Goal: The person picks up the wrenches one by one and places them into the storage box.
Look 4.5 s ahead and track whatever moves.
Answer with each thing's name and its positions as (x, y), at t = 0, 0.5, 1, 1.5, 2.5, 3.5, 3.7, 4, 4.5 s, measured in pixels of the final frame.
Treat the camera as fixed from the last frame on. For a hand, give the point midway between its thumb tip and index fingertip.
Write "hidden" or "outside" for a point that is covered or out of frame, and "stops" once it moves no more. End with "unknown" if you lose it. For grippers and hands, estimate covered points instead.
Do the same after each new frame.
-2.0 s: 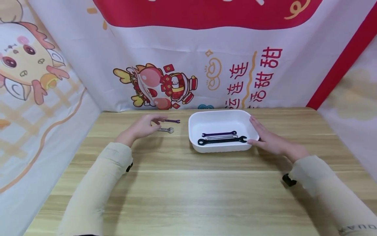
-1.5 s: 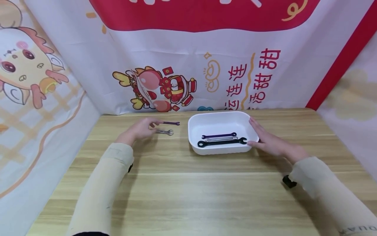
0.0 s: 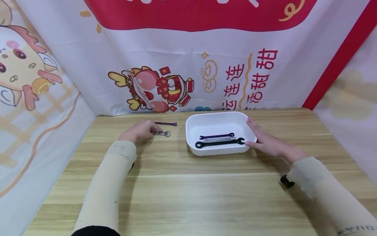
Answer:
silver open-end wrench: (157, 133) (159, 134) (159, 135) (160, 134) (159, 133) (158, 131) (158, 128) (158, 125) (161, 120)
left hand: (154, 133) (156, 134) (153, 135) (154, 135) (155, 135) (155, 133) (154, 131) (155, 127) (159, 122)

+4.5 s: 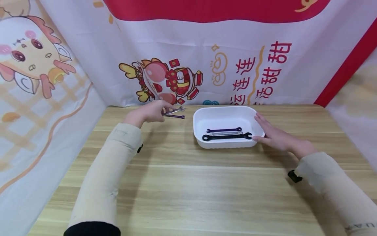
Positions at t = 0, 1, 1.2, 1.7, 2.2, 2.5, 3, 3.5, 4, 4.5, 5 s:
silver open-end wrench: (169, 113) (200, 110) (206, 110) (216, 111) (222, 113) (226, 116) (227, 118) (227, 120) (226, 123) stops
left hand: (167, 115) (196, 113) (202, 113) (210, 114) (217, 116) (220, 118) (222, 121) (222, 122) (221, 124) stops

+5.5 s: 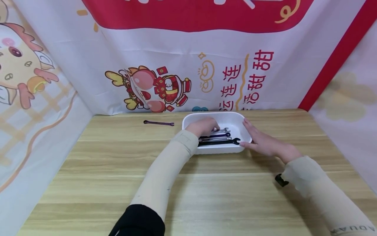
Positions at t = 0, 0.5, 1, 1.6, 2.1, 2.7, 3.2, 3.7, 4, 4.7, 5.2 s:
left hand: (212, 130) (214, 127) (218, 122) (214, 118) (201, 110) (179, 115) (165, 114) (159, 119) (158, 122) (159, 124) (156, 125)

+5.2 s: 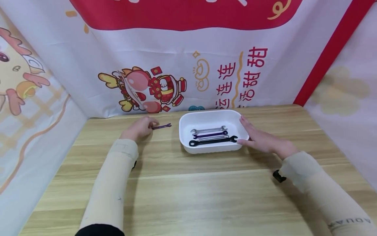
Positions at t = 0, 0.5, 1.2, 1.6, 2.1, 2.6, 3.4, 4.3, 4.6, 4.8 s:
small purple wrench: (157, 127) (158, 129) (158, 130) (158, 129) (155, 130) (155, 130) (156, 125) (167, 126) (173, 124) (178, 125)
left hand: (152, 126) (155, 128) (154, 129) (153, 130) (153, 130) (153, 131) (152, 125) (159, 120) (161, 119) (165, 119)

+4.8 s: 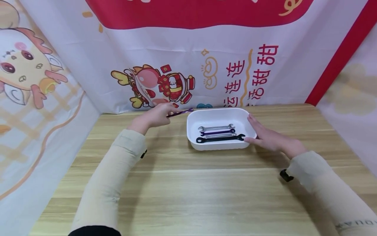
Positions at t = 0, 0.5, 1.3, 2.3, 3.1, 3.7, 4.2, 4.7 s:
small purple wrench: (178, 113) (189, 112) (205, 114) (216, 117) (217, 121) (215, 125) stops
left hand: (173, 116) (185, 115) (200, 116) (210, 119) (211, 123) (210, 125) stops

